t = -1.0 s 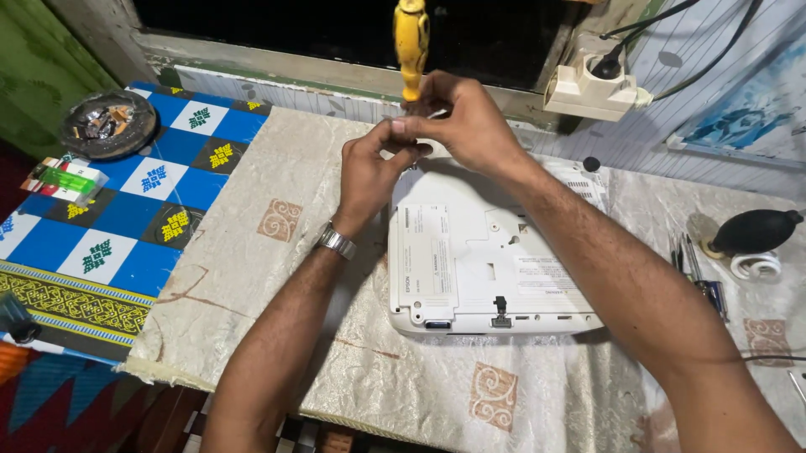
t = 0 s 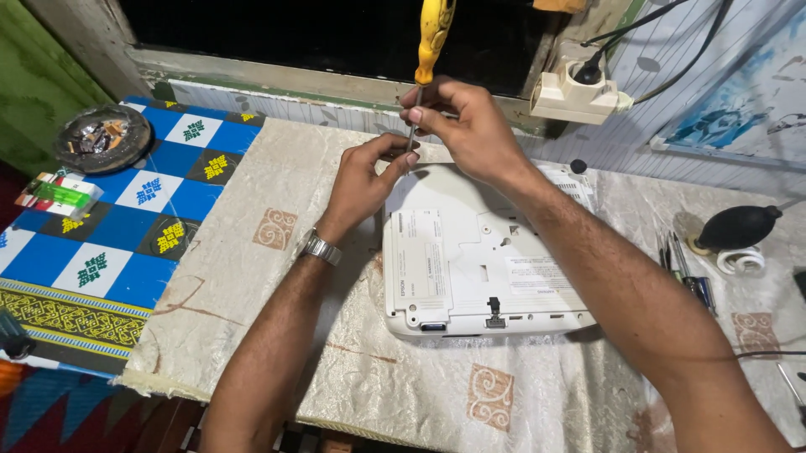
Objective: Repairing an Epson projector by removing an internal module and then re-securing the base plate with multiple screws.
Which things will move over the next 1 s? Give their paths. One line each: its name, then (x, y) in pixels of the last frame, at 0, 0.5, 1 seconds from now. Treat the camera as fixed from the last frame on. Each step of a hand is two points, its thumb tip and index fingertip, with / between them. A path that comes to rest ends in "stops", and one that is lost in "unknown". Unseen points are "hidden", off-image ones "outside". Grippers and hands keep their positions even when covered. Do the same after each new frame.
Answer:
yellow-handled screwdriver: (424, 73) (626, 74) (799, 140)
left hand: (415, 156)/(416, 146) (464, 182)/(456, 175) (637, 235)/(639, 248)
right hand: (412, 112)/(405, 102) (593, 102)/(603, 77) outside

